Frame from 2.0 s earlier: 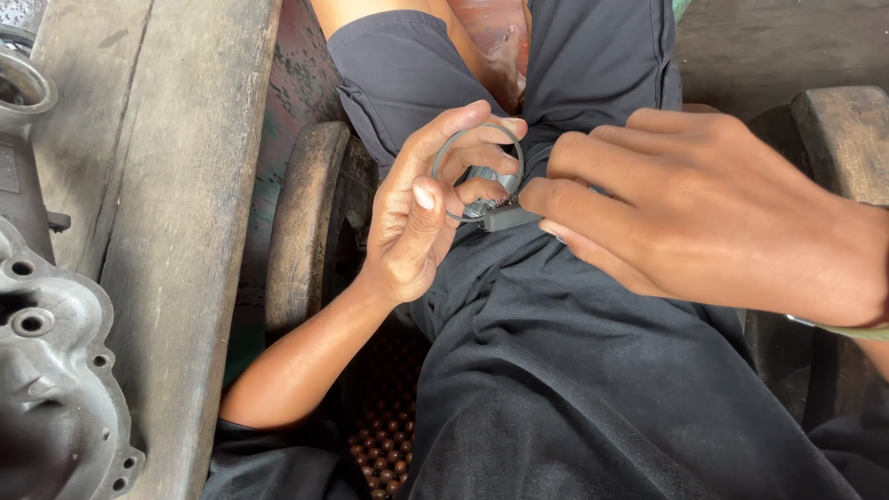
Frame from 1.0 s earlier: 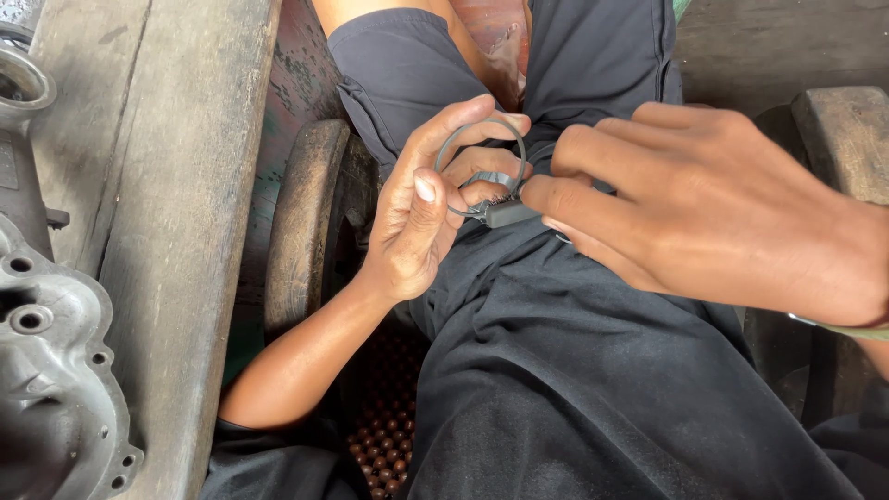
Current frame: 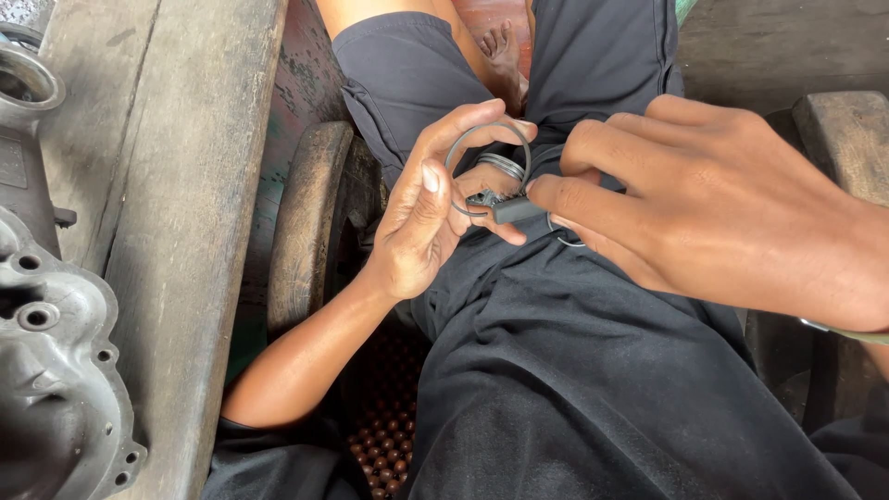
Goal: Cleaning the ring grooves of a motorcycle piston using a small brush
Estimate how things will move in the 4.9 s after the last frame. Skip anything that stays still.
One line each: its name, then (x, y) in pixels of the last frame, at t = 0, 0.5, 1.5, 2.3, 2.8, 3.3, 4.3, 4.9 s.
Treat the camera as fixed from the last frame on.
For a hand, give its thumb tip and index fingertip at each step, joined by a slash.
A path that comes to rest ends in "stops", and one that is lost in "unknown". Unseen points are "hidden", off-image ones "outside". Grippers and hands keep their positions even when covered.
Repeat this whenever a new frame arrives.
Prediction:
small gray brush: (521, 208) (540, 162) (538, 164) (523, 204) (535, 169) (524, 195) (531, 177) (535, 166)
left hand: (439, 171)/(497, 107) (437, 167)/(499, 113) (438, 165)/(515, 121) (427, 156)/(492, 114) (438, 164)/(507, 113) (439, 171)/(500, 114) (440, 170)/(504, 114) (444, 169)/(508, 131)
right hand: (568, 193)/(560, 198) (586, 153)/(569, 137) (585, 153)/(572, 144) (569, 189)/(558, 196) (576, 158)/(564, 149) (570, 173)/(568, 187) (575, 165)/(559, 158) (577, 155)/(566, 145)

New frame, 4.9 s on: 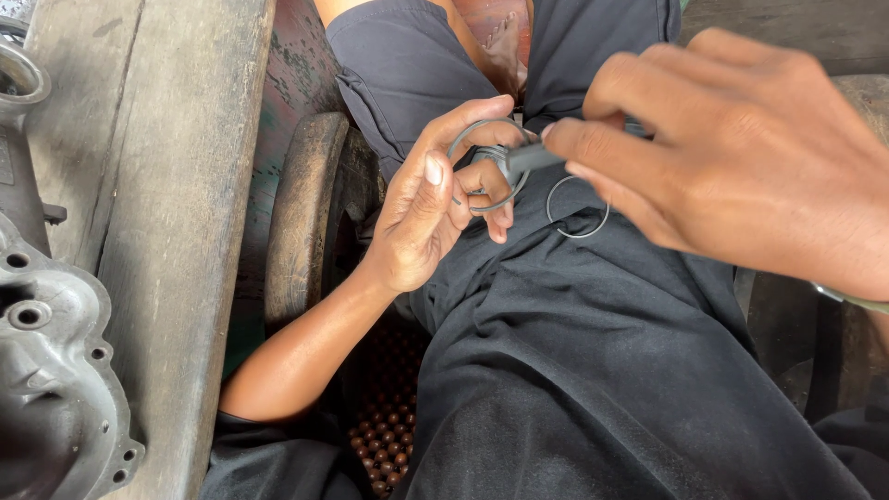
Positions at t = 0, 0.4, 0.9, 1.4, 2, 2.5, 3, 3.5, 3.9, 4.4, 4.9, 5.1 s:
thin metal piston ring: (488, 164) (490, 171) (491, 168) (499, 171) (512, 171) (519, 168) (516, 171) (522, 192) (523, 195) (520, 196) (527, 208) (524, 205)
small gray brush: (533, 157) (535, 162) (528, 180) (540, 167) (546, 152) (554, 140) (541, 160) (539, 156) (534, 160) (535, 155) (526, 186) (532, 166)
left hand: (438, 161)/(504, 121) (441, 167)/(510, 110) (440, 160)/(510, 105) (454, 159)/(520, 112) (474, 175)/(524, 110) (518, 208)/(520, 111) (524, 215)/(529, 126) (496, 205)/(550, 163) (489, 194)/(550, 164) (486, 184)/(551, 155) (480, 175)/(558, 175) (477, 173)/(556, 171)
right hand: (576, 145)/(565, 135) (585, 140)/(569, 143) (591, 153)/(573, 164) (593, 135)/(575, 146) (608, 100)/(580, 125) (579, 129)/(609, 106) (565, 144)/(596, 134) (566, 133)/(610, 134) (564, 132)/(599, 136) (570, 120)/(615, 135) (587, 125)/(596, 156) (571, 116)/(610, 144)

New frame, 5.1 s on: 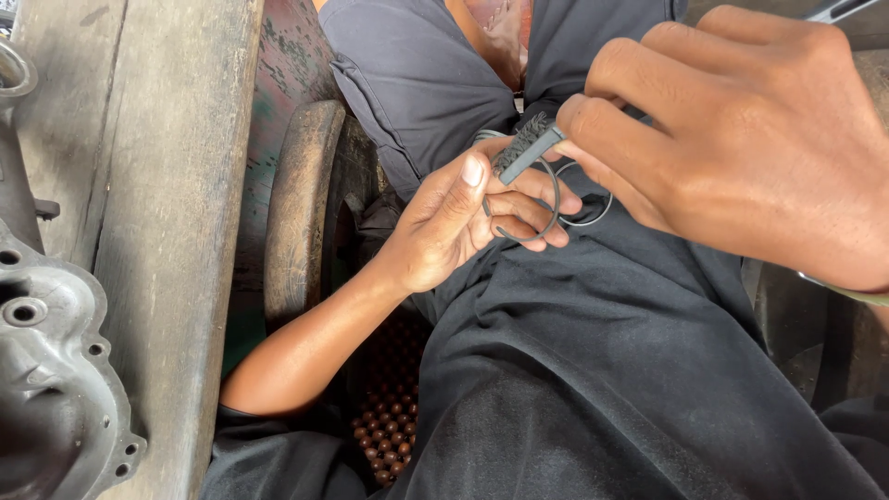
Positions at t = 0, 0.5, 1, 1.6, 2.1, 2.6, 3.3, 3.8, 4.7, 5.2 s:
small gray brush: (531, 153) (525, 160) (516, 192) (516, 183) (519, 183) (525, 161) (526, 151) (530, 149) (530, 145) (526, 141)
left hand: (472, 162)/(556, 157) (475, 153)/(559, 178) (473, 151)/(554, 144) (478, 150)/(551, 146) (481, 156)/(553, 148) (480, 150)/(558, 173) (476, 149)/(554, 190) (474, 149)/(551, 186) (494, 167)/(534, 129) (494, 176)/(523, 132)
right hand: (571, 99)/(613, 128) (586, 88)/(618, 141) (571, 132)/(590, 162) (566, 115)/(603, 164) (550, 126)/(614, 170) (586, 95)/(603, 132) (568, 100)/(606, 128) (594, 91)/(632, 143) (599, 96)/(595, 129) (585, 89)/(613, 129)

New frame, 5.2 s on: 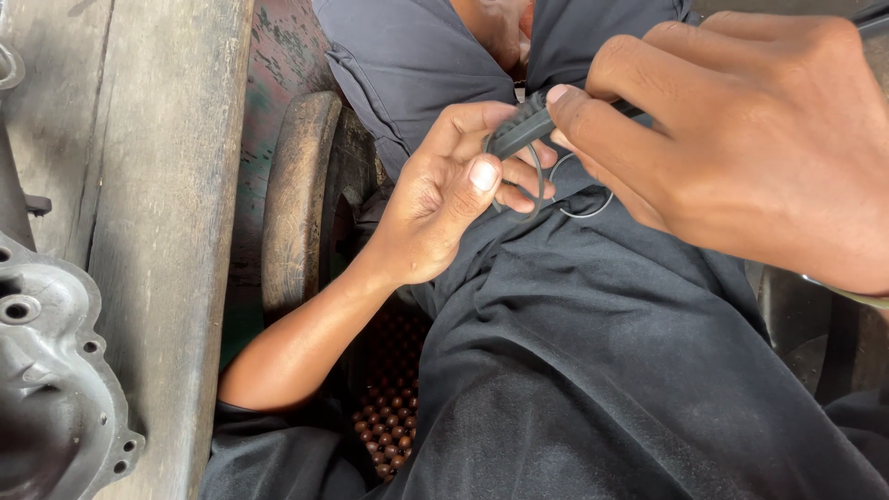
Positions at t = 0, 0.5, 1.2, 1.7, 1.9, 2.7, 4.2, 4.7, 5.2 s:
thin metal piston ring: (514, 174) (517, 161) (502, 146) (515, 164) (521, 170) (525, 187) (534, 207) (531, 217) (535, 220)
small gray brush: (524, 132) (528, 129) (518, 130) (514, 134) (515, 139) (532, 145) (513, 200) (526, 167) (529, 169)
left hand: (490, 168)/(520, 122) (505, 172)/(515, 123) (521, 194)/(506, 103) (548, 222)/(500, 103) (554, 224)/(511, 114) (561, 218)/(520, 131) (562, 231)/(528, 158) (555, 250)/(526, 172) (555, 250)/(530, 182)
right hand: (584, 77)/(613, 118) (584, 82)/(623, 113) (601, 87)/(608, 121) (585, 110)/(582, 108) (586, 102)/(580, 117) (563, 118)/(565, 127) (564, 164)/(597, 177) (559, 164)/(558, 162) (560, 158)/(567, 163)

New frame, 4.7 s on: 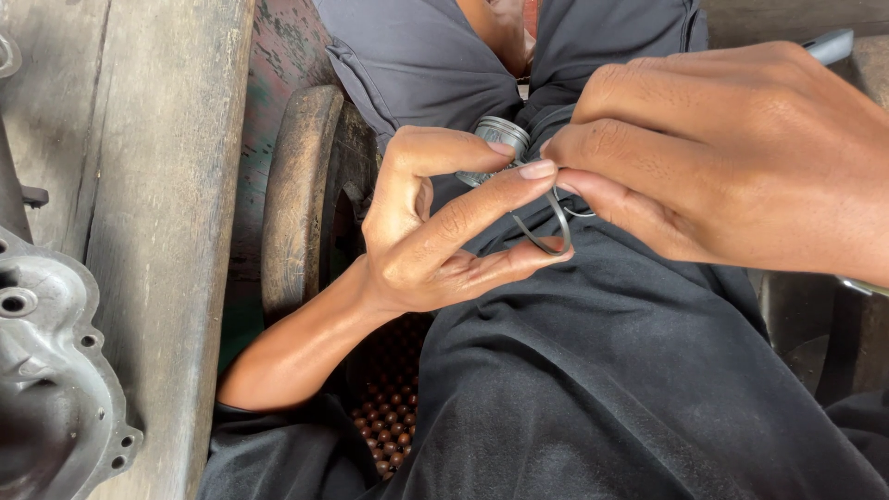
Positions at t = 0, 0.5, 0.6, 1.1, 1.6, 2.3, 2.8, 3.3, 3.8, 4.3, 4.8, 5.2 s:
thin metal piston ring: (539, 211) (542, 215) (542, 215) (542, 222) (544, 228) (539, 228) (547, 236) (538, 219) (536, 214) (534, 208) (528, 190) (525, 188)
small gray brush: (533, 161) (537, 163) (539, 165) (541, 174) (537, 186) (539, 181) (532, 198) (521, 212) (536, 182) (515, 190) (511, 167) (509, 164)
left hand: (562, 245)/(535, 166) (562, 245)/(539, 176) (562, 243)/(539, 174) (565, 256)/(542, 188) (566, 264)/(549, 198) (567, 260)/(542, 200) (572, 263)/(552, 211) (567, 263)/(541, 174) (568, 264)/(536, 161) (573, 253)/(531, 146) (575, 234)/(522, 130) (572, 236)/(502, 124)
right hand: (568, 159)/(567, 156) (569, 152)/(575, 158) (573, 172)/(571, 180) (576, 161)/(575, 156) (587, 186)/(574, 190) (576, 173)/(571, 171) (583, 188)/(586, 201) (576, 164)/(583, 171) (573, 150)/(576, 148) (563, 155)/(589, 162) (570, 134)/(572, 134) (568, 136)/(571, 133)

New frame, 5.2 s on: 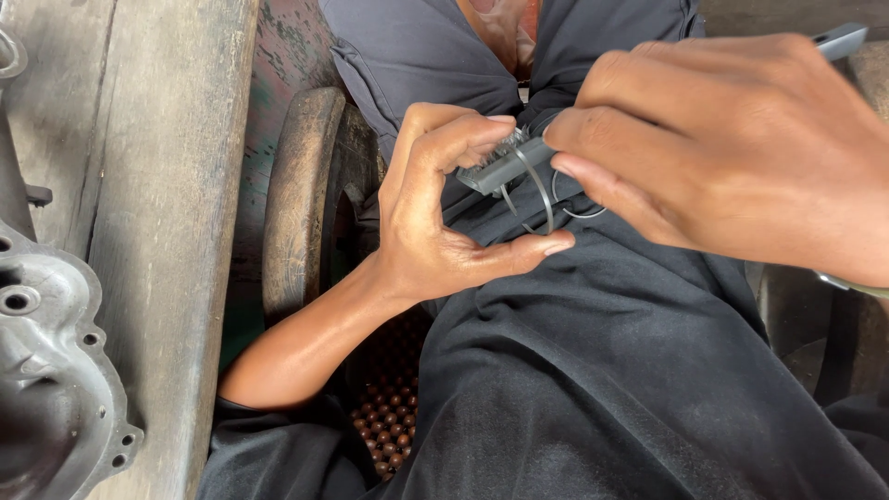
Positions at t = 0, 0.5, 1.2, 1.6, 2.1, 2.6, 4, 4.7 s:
thin metal piston ring: (525, 189) (515, 179) (513, 167) (513, 169) (510, 162) (507, 163) (499, 161) (507, 160)
small gray brush: (510, 165) (510, 153) (510, 144) (506, 146) (508, 141) (503, 148) stops
left hand: (572, 237)/(503, 125) (558, 237)/(487, 119) (551, 219)/(487, 127) (552, 217)/(489, 135) (546, 206)/(491, 132) (540, 199)/(491, 137) (532, 188)/(492, 144) (540, 195)/(491, 131)
right hand: (568, 138)/(571, 135) (569, 123)/(571, 131) (571, 112)/(577, 120) (563, 112)/(576, 127) (565, 103)/(583, 120) (563, 110)/(580, 128) (566, 111)/(582, 136) (558, 109)/(576, 122)

